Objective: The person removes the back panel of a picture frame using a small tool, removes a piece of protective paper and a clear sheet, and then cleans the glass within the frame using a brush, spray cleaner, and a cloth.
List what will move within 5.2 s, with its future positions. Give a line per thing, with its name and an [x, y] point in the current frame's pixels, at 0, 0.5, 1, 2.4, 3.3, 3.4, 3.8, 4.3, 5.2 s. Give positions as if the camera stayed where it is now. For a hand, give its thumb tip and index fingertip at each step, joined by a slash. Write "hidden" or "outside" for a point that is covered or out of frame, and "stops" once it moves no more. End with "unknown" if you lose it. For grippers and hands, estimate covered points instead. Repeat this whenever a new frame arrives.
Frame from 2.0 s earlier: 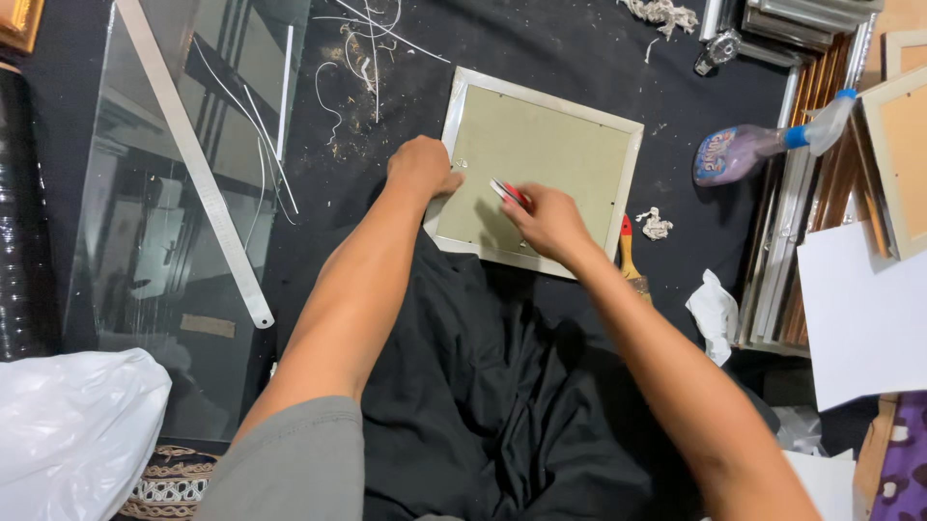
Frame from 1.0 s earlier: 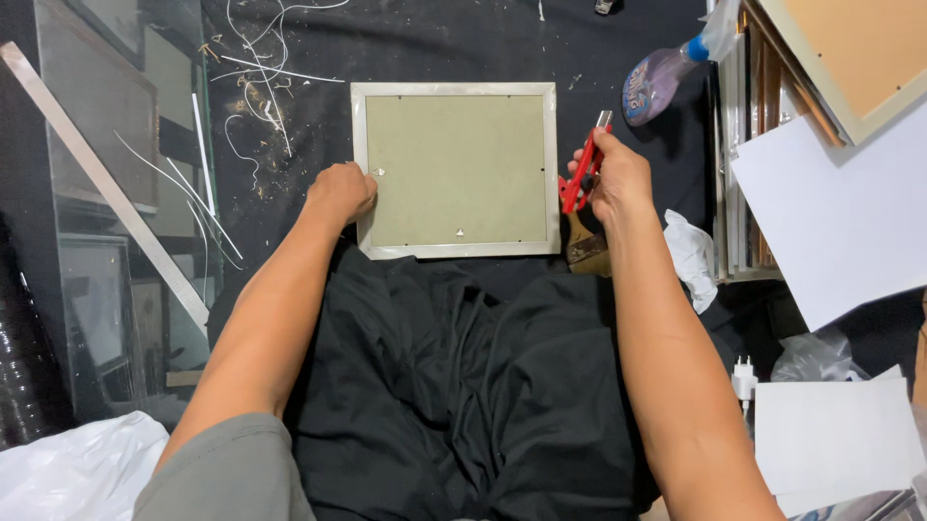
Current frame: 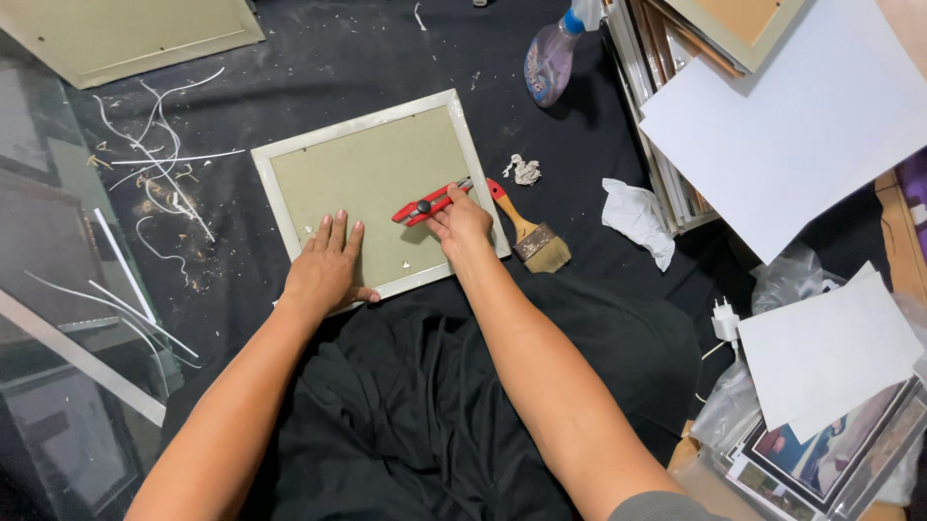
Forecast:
red utility knife: [430, 204] [436, 183] [471, 167] [445, 197] [505, 176] [498, 169] [474, 177] [474, 170] [328, 179]
left hand: [379, 303]/[359, 226] [379, 303]/[360, 225] [378, 304]/[359, 227] [375, 279]/[374, 281] [322, 246]/[292, 244] [300, 243]/[270, 246] [301, 237]/[284, 246] [297, 236]/[285, 244] [332, 240]/[285, 236]
right hand: [453, 183]/[449, 191] [461, 173]/[449, 179] [458, 181]/[483, 171] [433, 216]/[444, 206] [501, 190]/[509, 184] [487, 180]/[501, 179] [467, 184]/[486, 185] [469, 181]/[486, 181] [327, 196]/[335, 173]

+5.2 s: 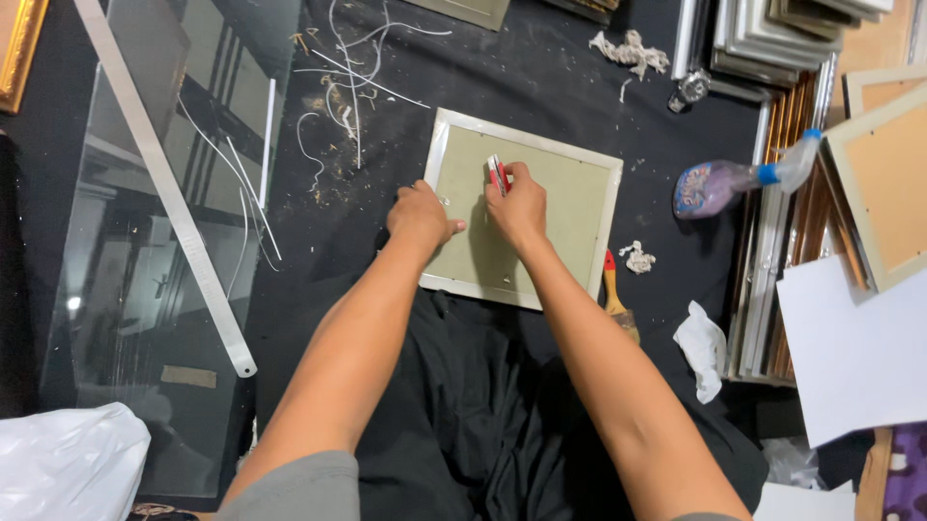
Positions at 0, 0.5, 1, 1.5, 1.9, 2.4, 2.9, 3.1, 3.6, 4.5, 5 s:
red utility knife: [498, 175] [484, 154] [492, 155] [518, 146] [519, 140] [503, 137] [491, 134] [489, 134] [489, 133] [491, 128] [614, 244]
left hand: [462, 225]/[419, 197] [450, 231]/[422, 200] [460, 229]/[424, 201] [455, 131]/[431, 106] [482, 128]/[457, 115] [483, 127]/[457, 108] [474, 119]/[453, 103] [464, 115]/[454, 105] [463, 117]/[456, 107] [479, 118]/[452, 99] [511, 55]/[480, 21]
right hand: [491, 189]/[504, 173] [473, 161]/[484, 155] [475, 166]/[485, 164] [501, 155]/[515, 149] [510, 144]/[520, 144] [494, 150]/[504, 155] [489, 146]/[493, 125] [490, 144]/[491, 129] [490, 142]/[497, 135] [489, 136]/[499, 138] [597, 226]/[607, 216]

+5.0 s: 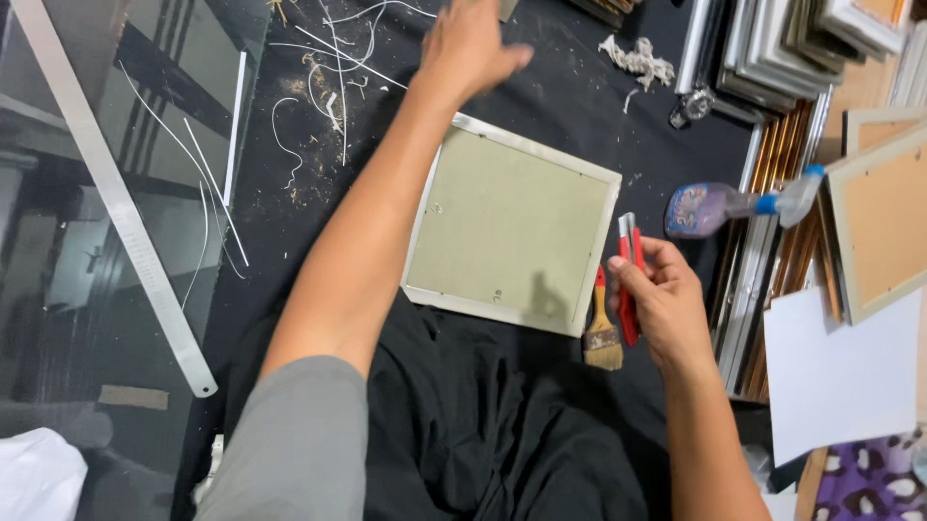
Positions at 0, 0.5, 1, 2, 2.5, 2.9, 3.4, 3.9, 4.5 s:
red utility knife: [630, 278] [627, 251] [607, 246] [617, 254] [616, 255] [615, 254] [612, 254] [604, 252] [595, 260]
silver-beige picture frame: [510, 226] [510, 226] [507, 223] [525, 231] stops
left hand: [529, 56]/[496, 13] [499, 257]/[479, 231] [415, 194]/[399, 192] [442, 208]/[415, 205] [445, 212]/[421, 200] [432, 209]/[418, 202] [446, 216]/[427, 208] [434, 216]/[420, 211] [442, 209]/[435, 199]
right hand: [615, 257]/[624, 246] [616, 270]/[617, 270] [606, 264]/[599, 259] [615, 275]/[608, 267] [613, 277]/[606, 271] [616, 275]/[607, 270] [612, 275]/[605, 271] [608, 277]/[598, 273] [602, 282]/[592, 275]

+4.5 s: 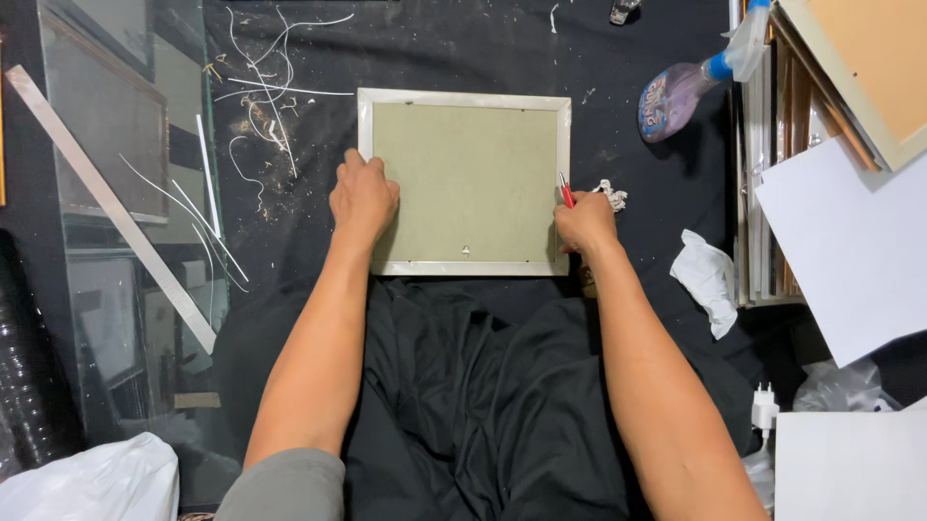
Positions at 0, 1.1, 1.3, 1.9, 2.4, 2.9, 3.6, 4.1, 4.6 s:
red utility knife: [566, 194] [597, 196] stops
left hand: [380, 187]/[376, 181] [380, 184]/[365, 173] [389, 193]/[382, 185] [386, 168]/[392, 170] [389, 167]/[378, 166] [396, 195]/[375, 190] [404, 200]/[382, 182] [388, 195]/[399, 191] [401, 193]/[387, 190]
right hand: [564, 213]/[559, 209] [397, 139]/[375, 121] [392, 134]/[381, 123] [393, 123]/[394, 122] [394, 121]/[395, 120] [397, 115]/[395, 119] stops

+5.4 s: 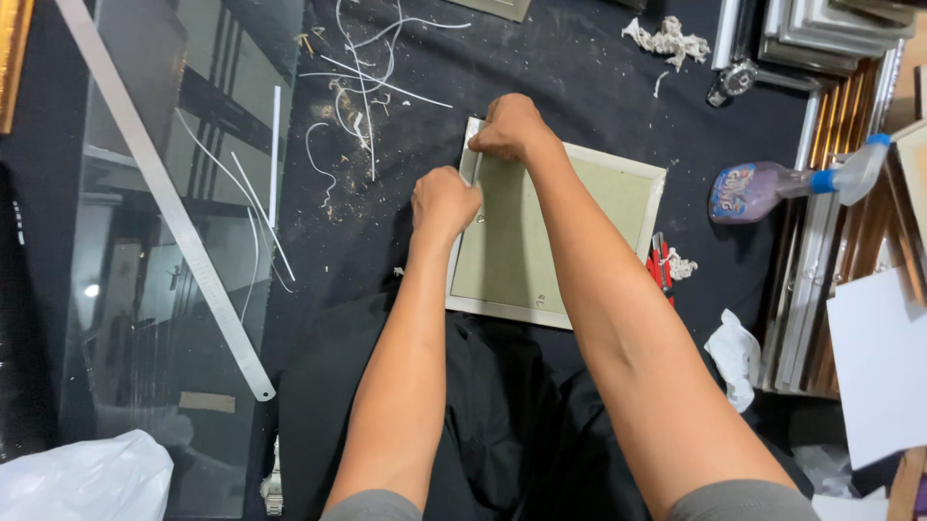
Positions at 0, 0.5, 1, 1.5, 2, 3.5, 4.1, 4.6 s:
olive-green backing board: [549, 229] [557, 220] [556, 227] [547, 233] [550, 231] [585, 142] outside outside
left hand: [472, 185]/[465, 193] [481, 193]/[459, 200] [491, 191]/[468, 194] [485, 201]/[469, 210] [490, 196]/[474, 210] [481, 126]/[478, 128] outside outside
right hand: [480, 145]/[489, 141] [490, 199]/[500, 201] [638, 285]/[638, 270] [626, 275]/[633, 265] [634, 252]/[648, 251] [680, 207]/[673, 203] [738, 199]/[711, 198] [731, 194]/[699, 193]

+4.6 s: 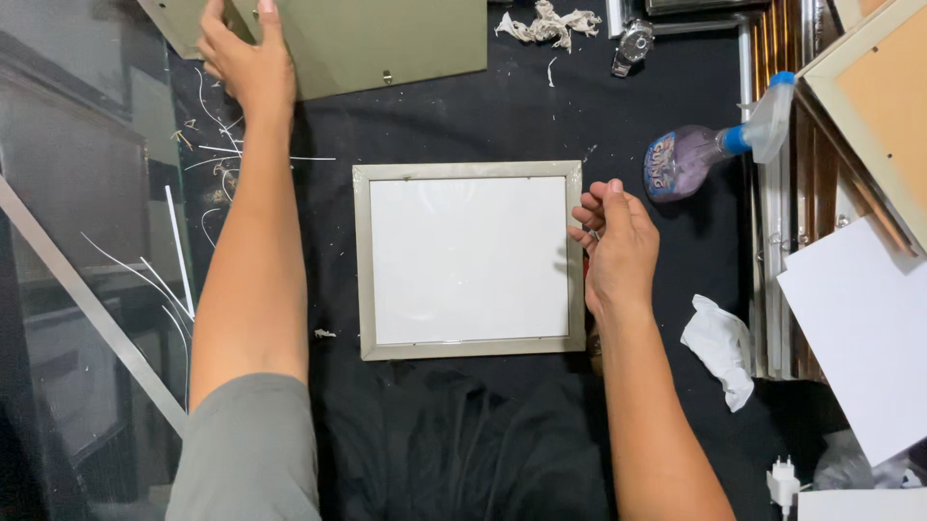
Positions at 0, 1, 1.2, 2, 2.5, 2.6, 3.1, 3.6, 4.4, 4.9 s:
olive-green backing board: [374, 29] [391, 50] stops
silver-beige picture frame: [469, 259] [469, 259] [469, 259] [469, 259] [476, 264] [476, 264] [471, 224] [475, 209] stops
clear plastic sheet: [469, 259] [473, 250] [472, 249] [474, 308] [487, 313] [483, 302] [477, 281] [478, 288] [473, 304] [471, 302]
left hand: [264, 4]/[220, 0] [447, 305]/[396, 223] [444, 300]/[399, 221] [423, 371]/[431, 346] [391, 285]/[375, 273] [389, 285]/[375, 272] [383, 254]/[361, 239] [457, 273]/[433, 254] [452, 272]/[437, 266] [455, 292]/[396, 245]
right hand: [618, 185]/[592, 189] [524, 292]/[562, 226] [523, 295]/[550, 228] [501, 309]/[494, 334] [561, 309]/[586, 298] [561, 305]/[593, 289] [565, 258]/[580, 251] [534, 255]/[553, 227] [521, 277]/[563, 268] [490, 287]/[559, 265]

